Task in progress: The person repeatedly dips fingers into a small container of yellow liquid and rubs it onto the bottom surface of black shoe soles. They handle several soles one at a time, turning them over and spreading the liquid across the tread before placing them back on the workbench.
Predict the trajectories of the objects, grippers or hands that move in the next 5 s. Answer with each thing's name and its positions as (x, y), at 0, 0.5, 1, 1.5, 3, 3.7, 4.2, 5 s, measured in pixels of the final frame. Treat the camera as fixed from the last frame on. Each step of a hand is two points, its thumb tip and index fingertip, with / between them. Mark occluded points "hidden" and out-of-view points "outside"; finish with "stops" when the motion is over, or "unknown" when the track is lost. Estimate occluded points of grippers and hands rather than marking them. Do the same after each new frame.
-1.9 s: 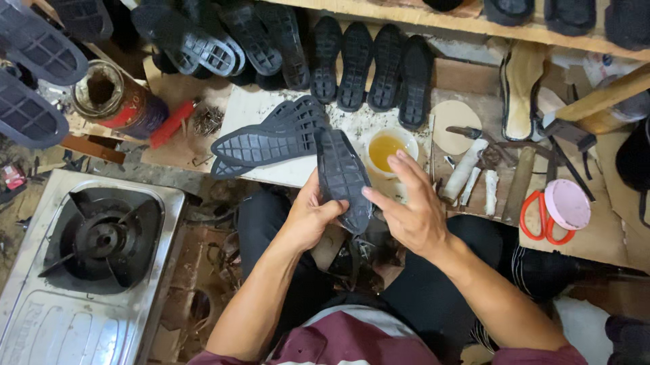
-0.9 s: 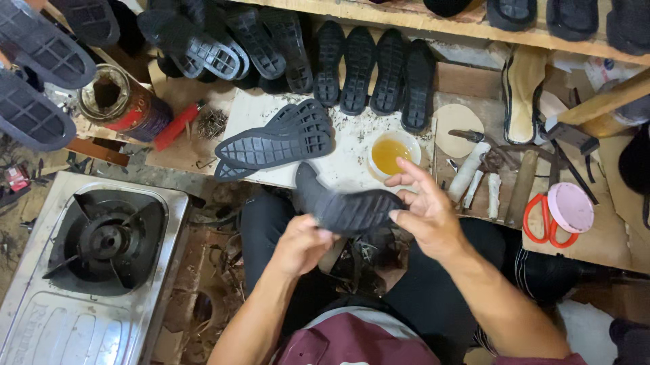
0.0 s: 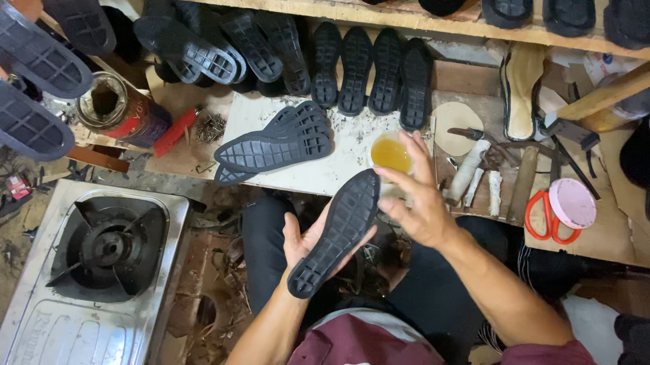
black rubber shoe sole: (336, 232) (337, 229) (330, 217) (346, 209) (350, 157) outside outside hidden
left hand: (282, 216)/(349, 192) (282, 206)/(350, 182) (274, 209)/(328, 187) (277, 198)/(348, 173) (279, 214)/(305, 184) (319, 220)/(335, 206) (324, 218)/(334, 203) (279, 166)/(273, 154)
right hand: (383, 203)/(377, 182) (349, 236)/(346, 204) (386, 184)/(399, 162) (372, 227)/(359, 197) (402, 203)/(408, 147) outside (501, 6)/outside (390, 198)/(391, 168)

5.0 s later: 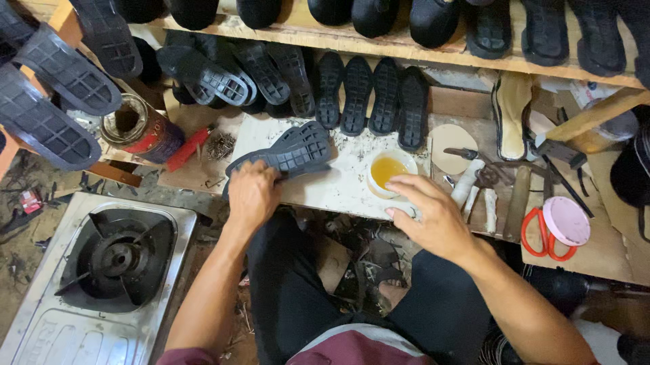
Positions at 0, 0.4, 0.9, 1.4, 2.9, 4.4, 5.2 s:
black rubber shoe sole: (281, 161) (326, 215) (362, 256) (334, 246) (338, 212) (346, 210) (333, 230)
left hand: (284, 183)/(278, 171) (322, 227)/(324, 214) (361, 263)/(368, 252) (332, 238)/(338, 222) (337, 225)/(340, 206) (343, 229)/(348, 193) (313, 239)/(342, 225)
right hand: (389, 214)/(390, 185) (356, 252)/(371, 196) (369, 217)/(367, 185) (387, 199)/(400, 189) (368, 237)/(364, 205) (385, 229)/(363, 226) (397, 215)/(408, 159)

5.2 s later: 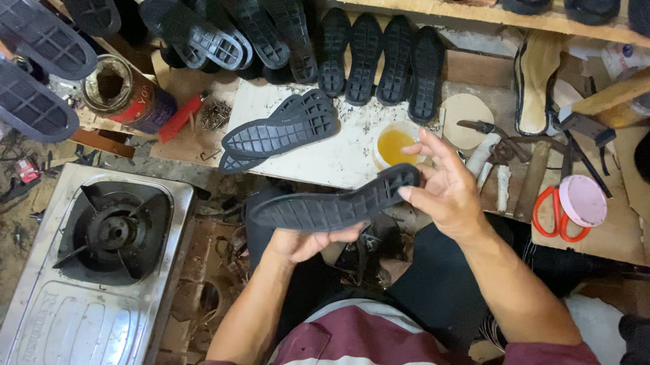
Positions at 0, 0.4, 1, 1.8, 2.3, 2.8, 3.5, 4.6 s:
black rubber shoe sole: (335, 208) (358, 234) (341, 204) (356, 224) (339, 196) (348, 204) (352, 201) (348, 171)
left hand: (315, 215)/(345, 202) (334, 237)/(362, 222) (343, 213)/(343, 180) (353, 229)/(367, 189) (339, 206)/(344, 179) (344, 222)/(352, 180) (353, 213)/(359, 175) (356, 196)/(351, 153)
right hand: (404, 192)/(419, 133) (386, 189)/(379, 141) (388, 177)/(398, 146) (401, 186)/(376, 173) (402, 192)/(388, 186) (385, 209)/(366, 190) (402, 207)/(385, 203) (400, 201)/(381, 197)

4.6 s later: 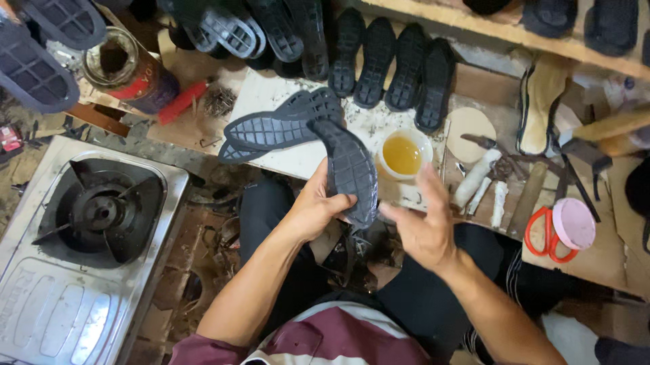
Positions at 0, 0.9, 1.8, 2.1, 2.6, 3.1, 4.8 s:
black rubber shoe sole: (348, 172) (337, 211) (337, 220) (339, 218) (345, 207) (324, 182) outside
left hand: (354, 199)/(353, 154) (324, 214)/(354, 202) (278, 198)/(351, 183) (281, 195)/(357, 182) (289, 181)/(355, 169) (271, 164)/(311, 132) (347, 220)/(350, 203)
right hand: (398, 207)/(380, 202) (401, 212)/(412, 150) (380, 216)/(370, 186) (365, 222)/(358, 202) (359, 221)/(353, 193) (329, 269)/(329, 235) outside

